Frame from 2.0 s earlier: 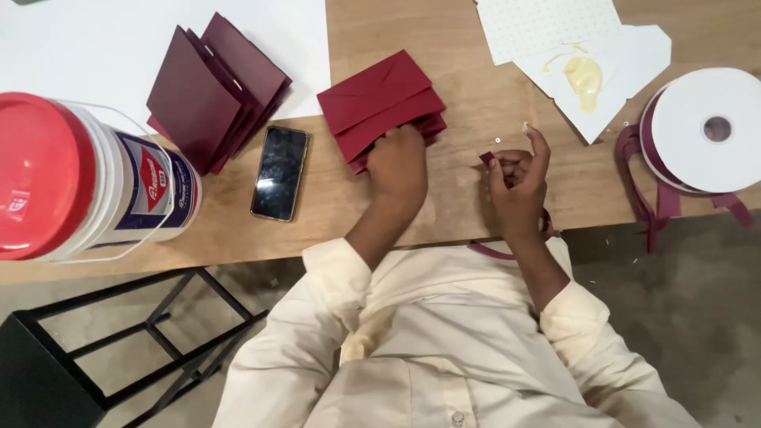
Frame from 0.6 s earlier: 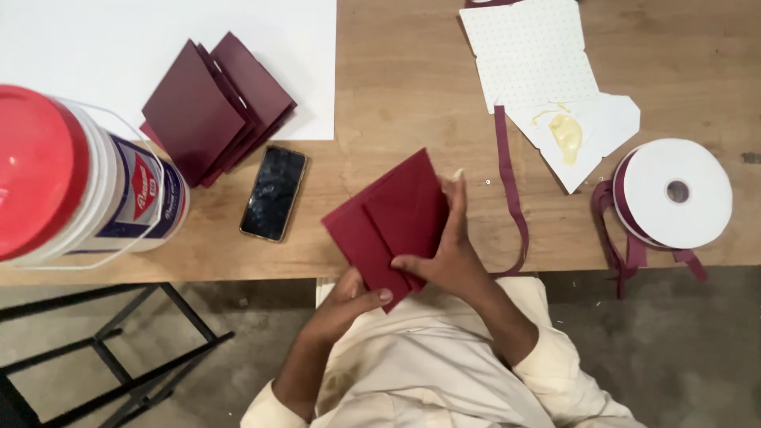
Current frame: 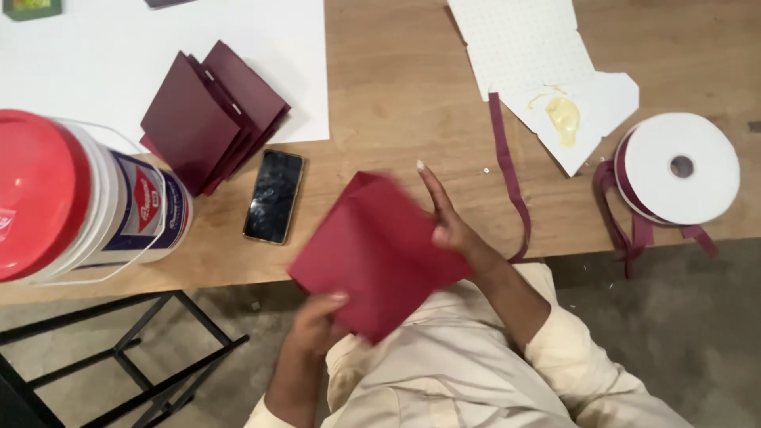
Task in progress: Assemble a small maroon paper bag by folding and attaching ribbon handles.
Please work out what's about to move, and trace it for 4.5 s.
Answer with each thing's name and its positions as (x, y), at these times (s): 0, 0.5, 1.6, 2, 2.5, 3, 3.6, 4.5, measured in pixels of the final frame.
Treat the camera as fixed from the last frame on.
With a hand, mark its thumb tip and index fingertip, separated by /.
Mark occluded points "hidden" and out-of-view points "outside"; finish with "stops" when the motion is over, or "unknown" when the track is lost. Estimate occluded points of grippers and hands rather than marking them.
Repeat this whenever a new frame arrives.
small maroon paper bag: (376, 253) (295, 227) (370, 192) (370, 188) (356, 180) (360, 197) stops
maroon ribbon strip: (511, 181) (488, 124) (522, 254) (526, 255) (469, 221) (473, 225) (468, 225) (467, 219)
left hand: (345, 294)/(366, 276) (312, 253)/(308, 219) (442, 236)/(436, 233) (443, 234)/(437, 233) (419, 224)/(405, 209) (424, 212)/(423, 205) stops
right hand: (433, 236)/(418, 168) (489, 131)/(518, 90) (451, 255)/(484, 197) (447, 245)/(466, 199) (478, 227)/(522, 189) (469, 223)/(531, 191) (454, 219)/(500, 182) (440, 216)/(488, 162)

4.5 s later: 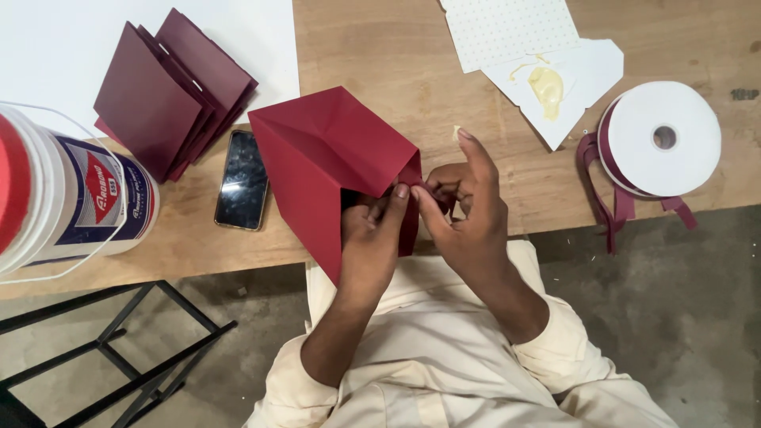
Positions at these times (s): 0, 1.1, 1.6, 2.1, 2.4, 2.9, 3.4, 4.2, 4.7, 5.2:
small maroon paper bag: (335, 172) (344, 172) (348, 168) (369, 204) (363, 204) (369, 209) (366, 203) (364, 202) (375, 198) (389, 214)
maroon ribbon strip: (446, 196) (445, 199) (437, 194) (451, 205) (444, 219) (416, 180) (441, 193) (426, 161) (436, 153) (465, 159)
left hand: (402, 190)/(402, 177) (393, 196)/(393, 189) (417, 219)/(406, 197) (402, 212)/(403, 214) (408, 210)/(407, 217) (418, 220)/(415, 224) (416, 212)/(413, 219) (422, 216)/(415, 215) (437, 218)/(424, 219) (451, 234)/(444, 244)
right hand: (418, 193)/(467, 134) (417, 197)/(464, 132) (419, 187)/(463, 123) (489, 229)/(496, 161) (503, 259)/(503, 204) (428, 197)/(452, 127) (470, 221)/(477, 173) (457, 211)/(461, 175) (446, 219)/(453, 159) (463, 253)/(460, 191)

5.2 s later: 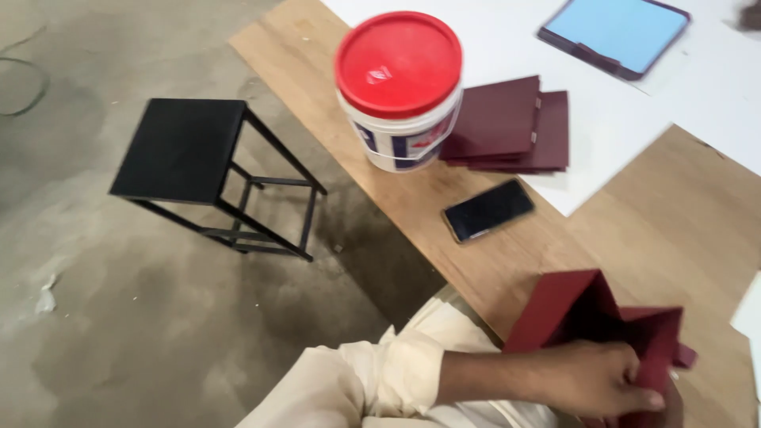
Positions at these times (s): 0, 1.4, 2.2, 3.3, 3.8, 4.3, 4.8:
small maroon paper bag: (598, 333) (598, 305) (603, 308) (574, 304) (574, 304) (579, 309) (582, 321)
maroon ribbon strip: (685, 357) (654, 338) (691, 330) (674, 315) (677, 314) (674, 321) (692, 338)
left hand: (659, 404)/(627, 402) (657, 340)/(654, 331) (656, 346)/(657, 349) (642, 339)/(647, 343) (643, 339)/(648, 344) (659, 351)/(652, 345) (657, 383)/(631, 354)
right hand: (595, 424)/(657, 376) (666, 418)/(729, 385) (696, 368)/outside (680, 358)/outside (680, 358)/outside (669, 365)/outside unknown

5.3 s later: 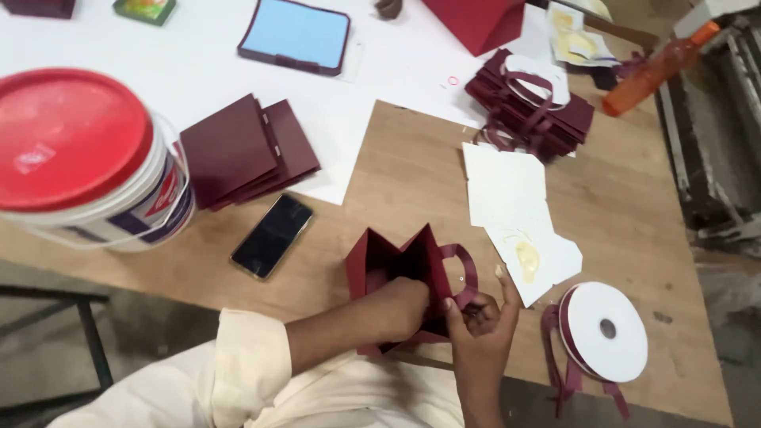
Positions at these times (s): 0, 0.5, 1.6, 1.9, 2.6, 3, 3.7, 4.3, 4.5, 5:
small maroon paper bag: (398, 279) (443, 303) (406, 256) (413, 257) (410, 249) (415, 241) (420, 247) (427, 245) (426, 246) (432, 246)
maroon ribbon strip: (467, 267) (494, 264) (331, 238) (335, 241) (330, 262) (335, 284) (348, 325) (355, 323) (357, 324) (364, 330)
maroon ribbon strip: hidden hidden (581, 382) (620, 375) outside (512, 307) (491, 296) (509, 319) (509, 319) (509, 310)
left hand: (428, 319)/(425, 320) (415, 365)/(418, 322) (403, 292)/(395, 280) (419, 300)/(414, 291) (419, 290)/(419, 283) (440, 286)/(437, 279) (461, 281)/(459, 274) (459, 271)/(476, 284) (460, 273)/(477, 283) (469, 277)/(483, 288)
right hand: (451, 305)/(503, 274) (477, 305)/(535, 270) (590, 409)/(640, 406) (645, 408)/(695, 381) outside (512, 311)/(570, 273) (489, 297)/(559, 276) (497, 306)/(566, 292) (491, 302)/(542, 281) (487, 295)/(527, 252)

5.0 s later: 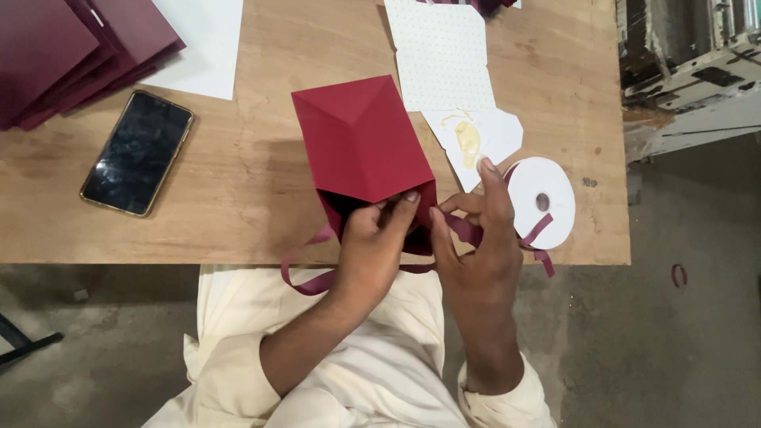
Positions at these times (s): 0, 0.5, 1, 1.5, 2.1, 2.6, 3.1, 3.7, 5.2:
small maroon paper bag: (365, 160) (374, 170) (380, 178) (387, 183) (363, 134) (345, 119) (337, 131) (345, 198) (353, 203)
maroon ribbon strip: (290, 273) (289, 237) (266, 228) (255, 221) (336, 88) (347, 114) (332, 107) (296, 212) (313, 211)
maroon ribbon strip: (464, 231) (443, 240) (449, 234) (462, 200) (422, 218) (392, 192) (415, 186) (419, 146) (447, 132)
left hand: (411, 194)/(424, 202) (408, 199)/(415, 207) (412, 203)/(417, 203) (390, 206)/(390, 198) (371, 186)/(371, 156) (348, 178)/(365, 160) (351, 182)/(327, 168) (405, 198)/(374, 172) (396, 179)/(409, 192)
right hand: (434, 214)/(490, 163) (425, 218)/(488, 164) (424, 217)/(484, 164) (439, 196)/(497, 136) (412, 162)/(450, 123) (409, 241)/(428, 195) (424, 233)/(454, 186) (464, 211)/(515, 168) (453, 181)/(543, 184)

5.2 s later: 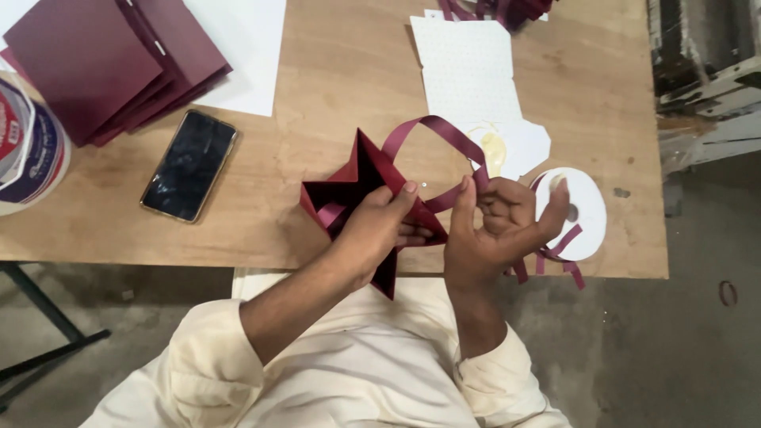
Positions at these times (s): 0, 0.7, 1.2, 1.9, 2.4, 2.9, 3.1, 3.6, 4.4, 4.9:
small maroon paper bag: (369, 208) (373, 206) (362, 208) (366, 206) (364, 215) (366, 215) (368, 215) (403, 242) (413, 261) (373, 242)
maroon ribbon strip: (458, 137) (441, 147) (437, 158) (425, 171) (418, 177) (419, 180) (427, 171) (455, 223) (415, 212) (387, 205)
left hand: (411, 185)/(424, 198) (421, 190)/(429, 196) (420, 206)/(423, 202) (416, 206)/(418, 201) (409, 209)/(414, 212) (412, 218)/(413, 220) (411, 219)/(410, 227) (424, 253)/(425, 255) (427, 278)/(428, 275) (380, 243)/(398, 239)
right hand: (465, 185)/(556, 185) (452, 199)/(534, 176) (438, 210)/(510, 175) (430, 214)/(491, 170) (430, 216)/(485, 173) (426, 221)/(480, 177) (429, 221)/(484, 176) (453, 133)/(448, 191) (542, 246)/(454, 233) (683, 113)/(641, 123)

